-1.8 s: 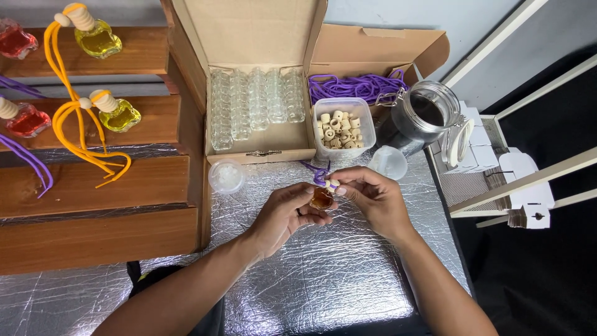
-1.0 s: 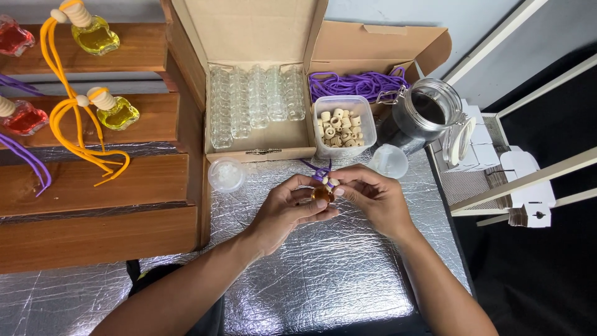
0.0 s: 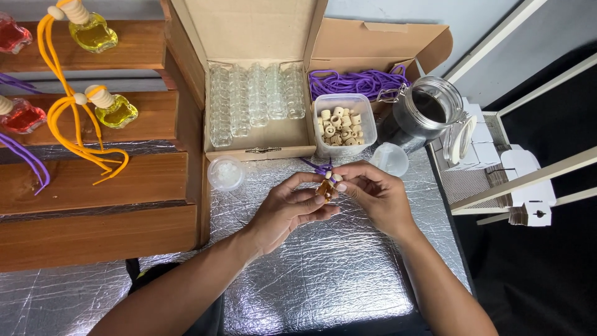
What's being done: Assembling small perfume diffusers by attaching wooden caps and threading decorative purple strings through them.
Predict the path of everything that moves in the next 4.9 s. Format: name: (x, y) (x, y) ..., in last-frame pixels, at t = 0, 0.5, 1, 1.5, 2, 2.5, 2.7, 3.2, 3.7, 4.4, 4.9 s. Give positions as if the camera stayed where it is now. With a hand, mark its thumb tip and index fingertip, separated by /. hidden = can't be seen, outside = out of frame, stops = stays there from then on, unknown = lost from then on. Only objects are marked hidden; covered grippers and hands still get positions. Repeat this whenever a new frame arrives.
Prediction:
left hand: (322, 201)/(328, 181) (312, 187)/(315, 183) (320, 196)/(322, 178) (314, 191)/(322, 179) (322, 196)/(324, 178) (320, 197)/(321, 181) (325, 202)/(325, 182) (313, 185)/(315, 180) (319, 191)/(327, 183) (325, 207)/(323, 191) (324, 209)/(314, 189)
right hand: (339, 186)/(336, 170) (335, 190)/(332, 174) (338, 188)/(336, 172) (338, 187)/(335, 173) (337, 187)/(335, 173) (339, 187)/(337, 172) (338, 188)/(336, 173) (334, 191)/(332, 174) (339, 190)/(335, 175) (337, 194)/(331, 180) (332, 195)/(327, 182)

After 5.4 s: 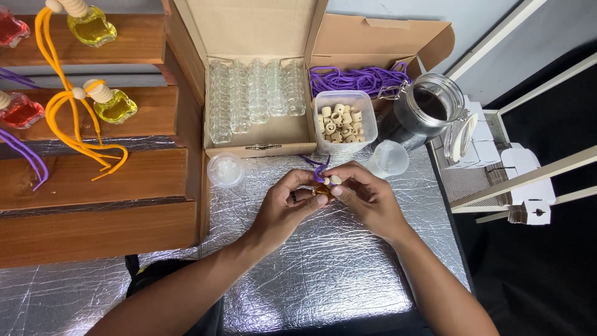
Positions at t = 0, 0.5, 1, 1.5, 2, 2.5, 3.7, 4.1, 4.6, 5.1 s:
amber diffuser bottle with wooden cap and purple string: (325, 189) (328, 192) (327, 191) (324, 190) (319, 178) (324, 188) (312, 169) (306, 166) stops
left hand: (325, 199)/(320, 182) (327, 206)/(323, 197) (323, 207)/(317, 199) (322, 208)/(315, 199) (321, 193)/(316, 181) (303, 183)/(305, 168) (304, 200)/(301, 168) stops
right hand: (333, 188)/(324, 174) (334, 189)/(326, 185) (331, 189)/(326, 186) (331, 189)/(326, 181) (327, 190)/(321, 179) (333, 190)/(325, 187) (317, 176)/(316, 160) (321, 178)/(319, 161) stops

